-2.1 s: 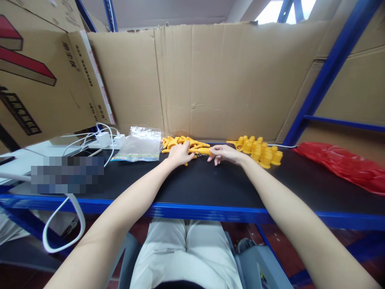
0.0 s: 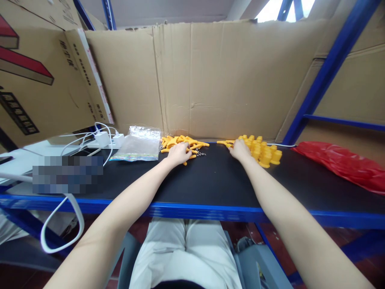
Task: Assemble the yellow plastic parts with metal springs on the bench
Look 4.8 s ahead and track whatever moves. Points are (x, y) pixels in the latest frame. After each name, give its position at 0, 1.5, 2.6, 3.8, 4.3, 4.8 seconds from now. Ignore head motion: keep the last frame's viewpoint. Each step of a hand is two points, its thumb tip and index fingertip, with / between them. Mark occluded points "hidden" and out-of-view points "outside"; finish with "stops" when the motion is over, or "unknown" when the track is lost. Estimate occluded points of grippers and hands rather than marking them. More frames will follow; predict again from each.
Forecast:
yellow plastic sleeve: hidden hidden (251, 159) (213, 151) (211, 148) (213, 145)
left hand: (190, 151)/(189, 150) (196, 157)/(195, 156) (188, 155)/(190, 157) (197, 157)/(192, 161) (192, 150)/(191, 155) (189, 158)/(186, 160)
right hand: (228, 147)/(234, 143) (222, 152)/(230, 149) (243, 148)/(246, 144) (214, 157)/(214, 152) (209, 153)/(213, 151) (210, 149)/(211, 148)

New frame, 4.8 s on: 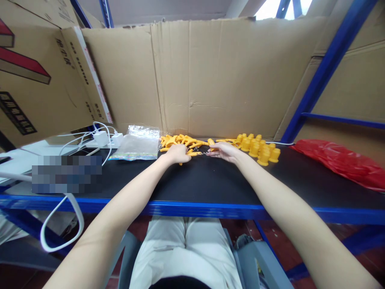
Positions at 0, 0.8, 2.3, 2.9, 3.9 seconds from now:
yellow plastic sleeve: (212, 144) (212, 141) (213, 151) (211, 151) (207, 151)
left hand: (188, 157)/(185, 158) (187, 159)/(185, 160) (188, 157)/(189, 159) (187, 157)/(189, 157) (194, 151)/(192, 143)
right hand: (209, 147)/(210, 147) (211, 143)/(211, 142) (214, 156)/(214, 151) (210, 158)/(209, 152) (204, 157)/(199, 151)

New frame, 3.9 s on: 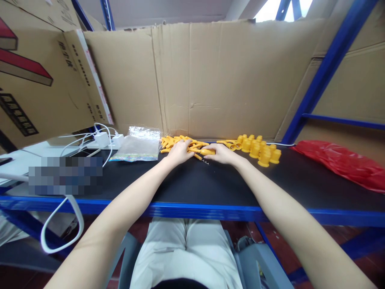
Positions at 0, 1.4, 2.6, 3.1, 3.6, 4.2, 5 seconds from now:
right hand: (205, 158)/(200, 152) (209, 142)/(208, 153) (207, 147)/(206, 152) (207, 152)/(206, 148) (207, 147)/(206, 152) (208, 152)/(206, 146) (207, 149)/(207, 150)

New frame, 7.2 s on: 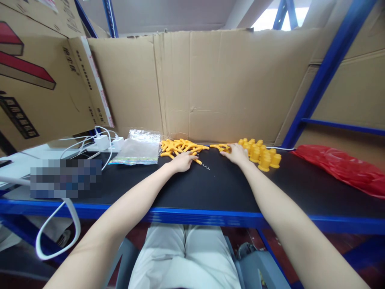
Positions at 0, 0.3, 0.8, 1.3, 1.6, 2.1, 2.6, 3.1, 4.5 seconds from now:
yellow plastic sleeve: hidden hidden (240, 158) (232, 152) (231, 152) (228, 150) (220, 152) stops
right hand: (222, 151)/(226, 147) (244, 148)/(243, 144) (238, 152)/(239, 151) (224, 158)/(225, 148) (225, 157)/(225, 145) (224, 154)/(225, 147) (215, 156)/(214, 150) (219, 154)/(222, 155) (216, 162)/(220, 158)

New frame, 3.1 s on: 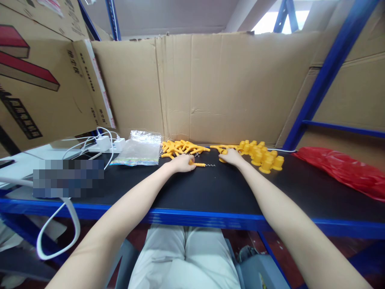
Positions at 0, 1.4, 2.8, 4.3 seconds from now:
yellow T-handle with metal spiral: (197, 165) (195, 162) (194, 155) (193, 155)
yellow plastic sleeve: (223, 156) (220, 156) (210, 154) (206, 155)
left hand: (195, 166)/(193, 165) (192, 164)/(191, 161) (193, 160)/(191, 155) (189, 159)/(189, 155)
right hand: (219, 156)/(223, 157) (217, 163)/(221, 159) (212, 158)/(209, 153) (209, 157)/(208, 152)

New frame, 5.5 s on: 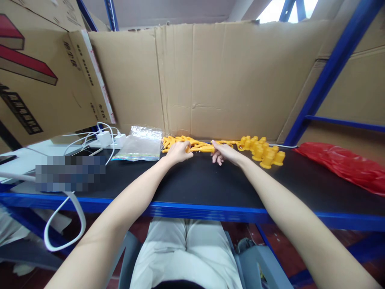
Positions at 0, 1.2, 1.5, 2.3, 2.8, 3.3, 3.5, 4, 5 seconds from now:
yellow T-handle with metal spiral: (194, 149) (193, 148) (193, 148) (194, 149) (194, 148) (194, 147) (197, 141) (227, 134) (227, 140)
yellow plastic sleeve: (207, 148) (205, 147) (205, 148) (205, 148) (205, 147) (205, 146) (212, 140) (235, 140) (233, 144)
left hand: (190, 153)/(190, 150) (192, 152)/(189, 148) (195, 152)/(190, 148) (195, 152)/(190, 149) (190, 154)/(189, 149) (190, 152)/(189, 148) (192, 150)/(190, 138) (191, 154)/(190, 152) (192, 157)/(192, 153)
right hand: (211, 140)/(212, 154) (210, 152)/(208, 143) (210, 151)/(208, 145) (211, 151)/(207, 145) (211, 151)/(208, 144) (211, 150)/(208, 144) (215, 143)/(216, 137) (236, 143)/(234, 137) (235, 148)/(234, 149)

